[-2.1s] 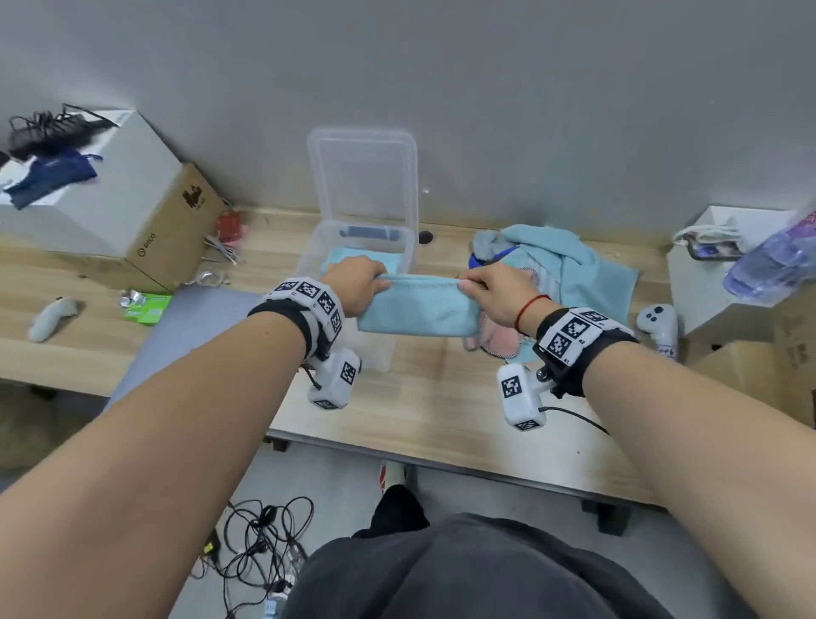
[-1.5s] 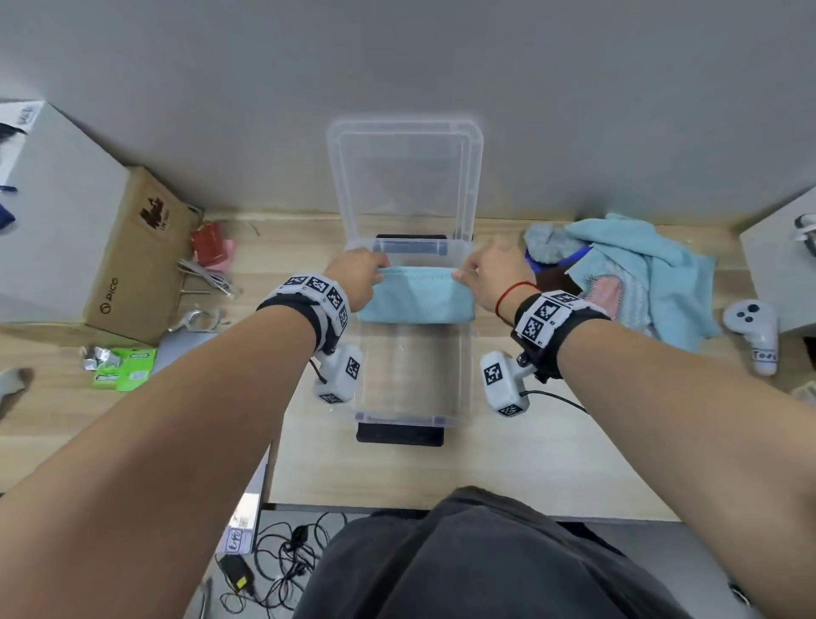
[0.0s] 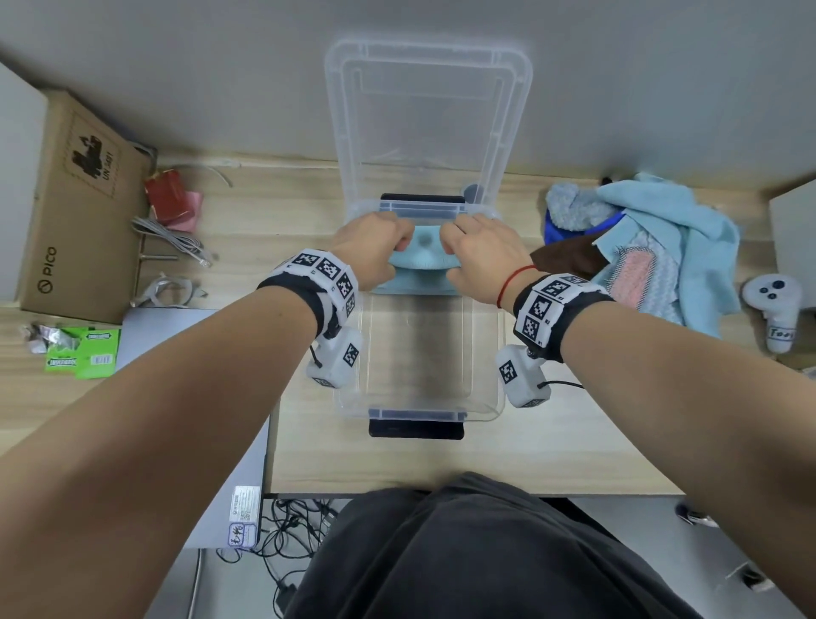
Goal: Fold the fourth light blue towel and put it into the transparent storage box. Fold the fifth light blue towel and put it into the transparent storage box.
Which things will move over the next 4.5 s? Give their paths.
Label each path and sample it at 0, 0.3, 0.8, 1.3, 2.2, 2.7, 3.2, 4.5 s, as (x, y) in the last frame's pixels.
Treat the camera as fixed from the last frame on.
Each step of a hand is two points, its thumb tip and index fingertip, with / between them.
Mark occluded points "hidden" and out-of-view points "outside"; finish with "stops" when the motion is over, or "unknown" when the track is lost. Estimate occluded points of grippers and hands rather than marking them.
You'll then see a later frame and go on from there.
light blue towel: (422, 251) (419, 295) (420, 341) (415, 328) (424, 328) stops
light blue towel: (691, 240) (691, 240) (691, 240) (691, 240) (691, 240) (682, 236) (683, 265) (663, 374)
left hand: (379, 265)/(396, 250) (379, 327)/(388, 308) (383, 361)/(397, 329) (376, 356)/(387, 339) (516, 238)/(523, 240) (630, 253)/(634, 249) (690, 260)/(721, 199) (662, 356)/(675, 287)
right hand: (463, 267)/(456, 252) (449, 326)/(449, 308) (451, 353)/(445, 334) (449, 355)/(435, 346) (599, 257)/(585, 261) (717, 268)/(751, 251) (774, 210)/(789, 219) (752, 331)/(738, 304)

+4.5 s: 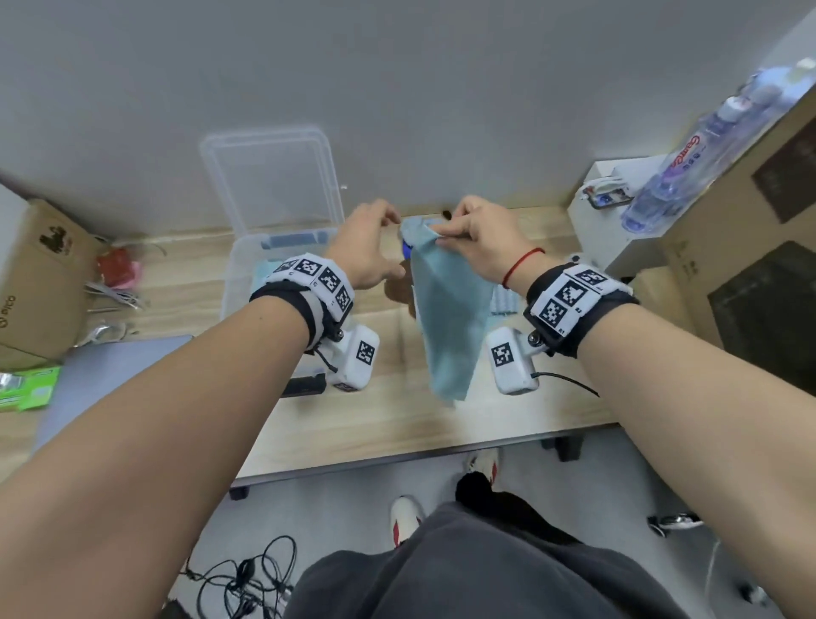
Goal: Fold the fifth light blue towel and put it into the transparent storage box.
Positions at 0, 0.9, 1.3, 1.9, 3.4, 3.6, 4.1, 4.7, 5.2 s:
light blue towel: (450, 306) (480, 320) (470, 305) (471, 296) (454, 394) (456, 385) (448, 379) (457, 376) (468, 375)
left hand: (406, 272)/(398, 227) (488, 312)/(448, 300) (382, 288)/(395, 293) (393, 255)/(407, 245) (400, 400)/(389, 415) (382, 377)/(379, 386) (369, 365)/(368, 368) (373, 363)/(373, 358) (383, 364)/(385, 355)
right hand: (439, 240)/(430, 227) (499, 231)/(485, 234) (526, 215)/(522, 210) (539, 212)/(537, 210) (537, 403)/(540, 402) (531, 364)/(531, 361) (509, 332)/(510, 331) (520, 327)/(527, 330) (529, 328)/(540, 333)

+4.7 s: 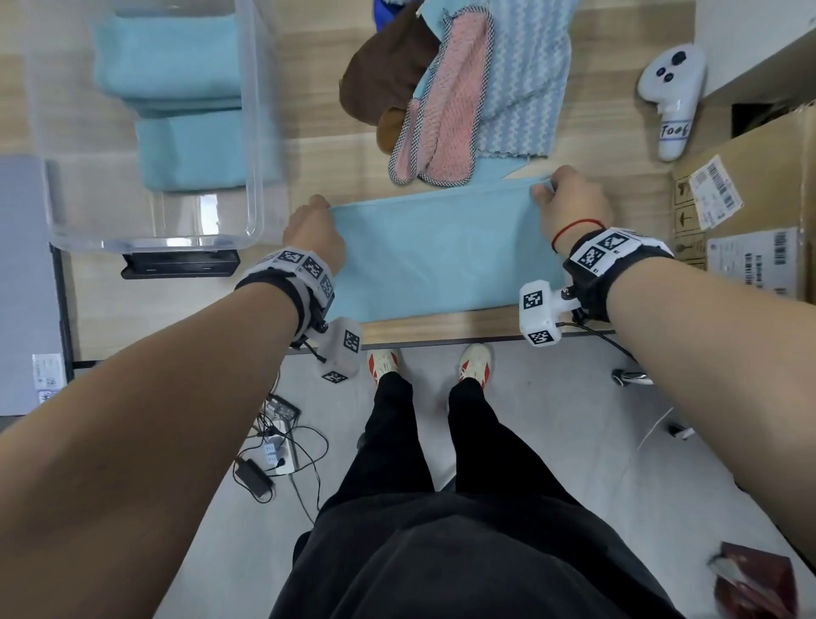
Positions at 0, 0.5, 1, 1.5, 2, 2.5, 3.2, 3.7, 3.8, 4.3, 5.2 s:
light blue towel: (440, 251) (455, 250) (462, 249) (456, 263) (420, 276) (394, 261) (389, 269) (391, 269) (396, 270) (442, 287) (447, 269)
left hand: (319, 227)/(321, 216) (334, 228)/(339, 212) (418, 247)/(422, 210) (452, 311)/(483, 256) (367, 292)/(372, 276) (335, 255)/(357, 268) (346, 285)/(339, 272) (323, 299)/(337, 251) (334, 303)/(366, 275) (422, 347)/(430, 308) (402, 258)/(397, 267)
right hand: (545, 185)/(555, 189) (559, 187)/(573, 195) (537, 243)/(588, 235) (532, 270)/(558, 258) (468, 255)/(478, 251) (364, 274)/(368, 270) (417, 275)/(408, 267) (427, 322)/(417, 283) (432, 338)/(421, 290) (486, 342)/(479, 323) (512, 254)/(502, 251)

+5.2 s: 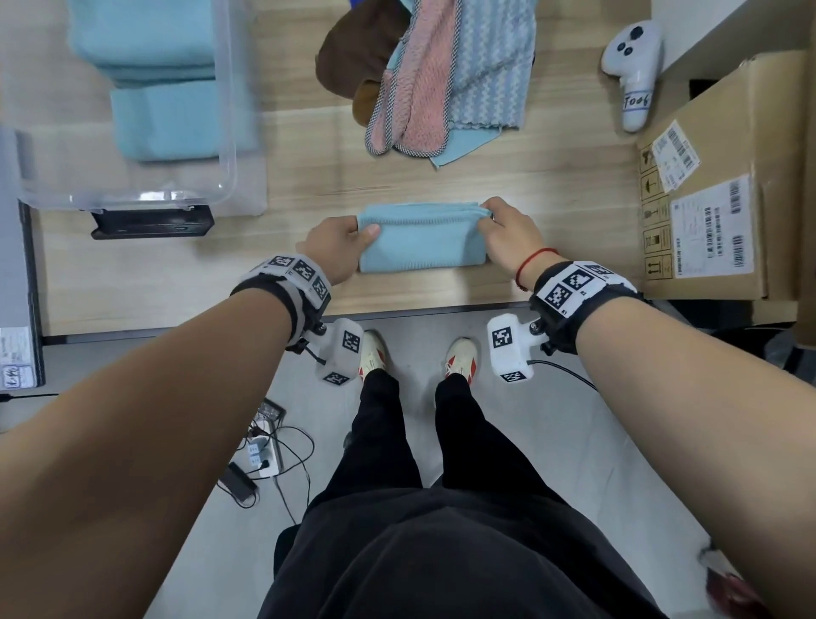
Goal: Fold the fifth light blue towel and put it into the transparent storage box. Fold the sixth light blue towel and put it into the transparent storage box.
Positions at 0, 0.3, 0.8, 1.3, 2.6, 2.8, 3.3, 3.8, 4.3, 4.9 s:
light blue towel: (423, 236) (422, 236) (417, 238) (419, 244) (400, 196) (338, 153) (151, 71) (185, 124) (183, 122) (198, 122)
left hand: (379, 223)/(374, 236) (369, 224)/(350, 250) (376, 216)/(348, 241) (392, 230)/(381, 205) (364, 187)/(368, 147) (276, 145)/(281, 116) (18, 23)/(33, 22) (79, 87)/(89, 89) (54, 54)/(85, 51) (112, 146)/(146, 131)
right hand: (487, 220)/(477, 219) (479, 209)/(479, 214) (428, 228)/(421, 190) (445, 256)/(455, 208) (467, 184)/(488, 192) (410, 119)/(426, 136) outside/(182, 7) (191, 70)/(209, 75) (180, 46)/(188, 40) (198, 129)/(195, 129)

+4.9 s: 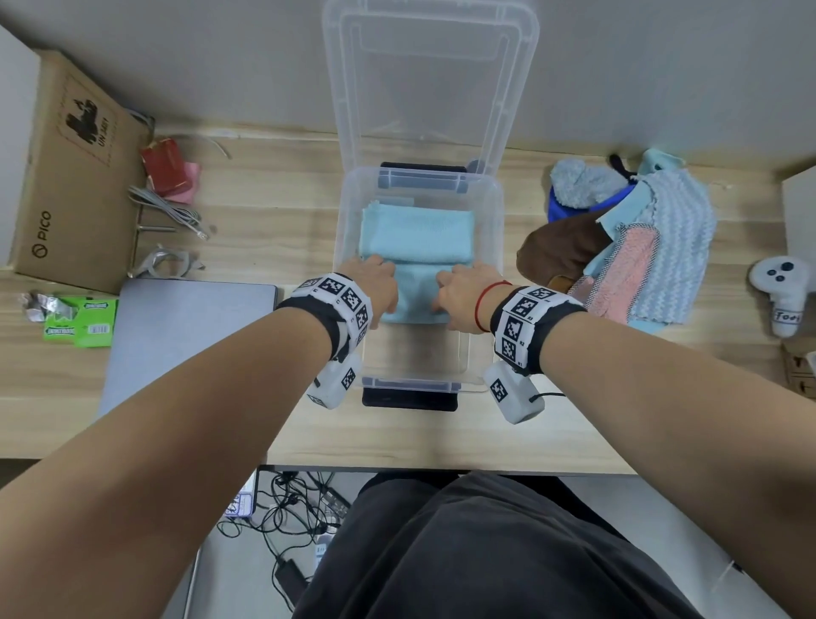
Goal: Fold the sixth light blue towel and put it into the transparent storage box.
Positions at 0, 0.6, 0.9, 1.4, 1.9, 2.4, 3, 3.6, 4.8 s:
light blue towel: (418, 292) (388, 282) stops
light blue towel: (626, 214) (626, 214) (626, 214) (626, 214) (626, 214) (686, 182) (675, 200) (681, 210) (721, 305)
blue and white zigzag cloth: (675, 246) (675, 246) (678, 236) (648, 244) (635, 240) (658, 290) (623, 298) stops
dark blue cloth: (580, 208) (580, 208) (580, 208) (580, 208) (585, 216) (615, 197) (617, 182) (590, 205) (590, 205)
brown cloth: (561, 250) (561, 250) (561, 250) (561, 250) (561, 250) (581, 254) (582, 223) (542, 230) (542, 230)
left hand: (376, 322)/(394, 307) (519, 204)/(529, 204) (597, 230)/(610, 237) (653, 235)/(629, 189) (623, 216)/(611, 218) (663, 212)/(649, 210) (665, 167)/(675, 177) (714, 147)/(683, 138) (742, 170)/(704, 251)
right hand: (445, 315)/(432, 309) (617, 196)/(602, 195) (689, 247)/(706, 223) (688, 252)/(684, 235) (672, 228)/(683, 219) (669, 225)/(686, 202) (685, 206)/(690, 165) (778, 125)/(787, 130) outside

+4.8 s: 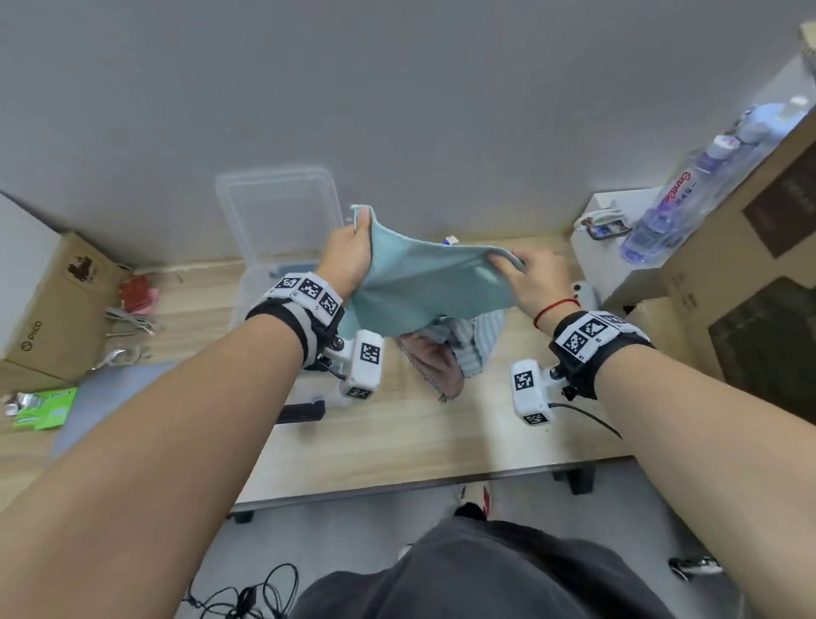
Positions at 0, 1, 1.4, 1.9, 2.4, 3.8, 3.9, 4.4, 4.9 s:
light blue towel: (427, 283) (482, 314) (479, 379) (469, 423) (465, 410) (463, 414) (463, 417) (475, 423) (432, 425)
left hand: (365, 205)/(374, 246) (367, 245)/(357, 287) (392, 353)/(387, 389) (390, 414)/(385, 440) (381, 380)/(382, 394) (474, 449)/(484, 413) (478, 452)/(488, 415) (480, 445)/(492, 416) (408, 432)/(399, 426)
right hand: (489, 250)/(512, 279) (599, 242)/(587, 256) (569, 362)/(571, 377) (561, 417)/(550, 409) (540, 364)/(539, 373) (531, 426)/(540, 422) (538, 426)/(543, 424) (540, 418)/(545, 418) (441, 416)/(446, 416)

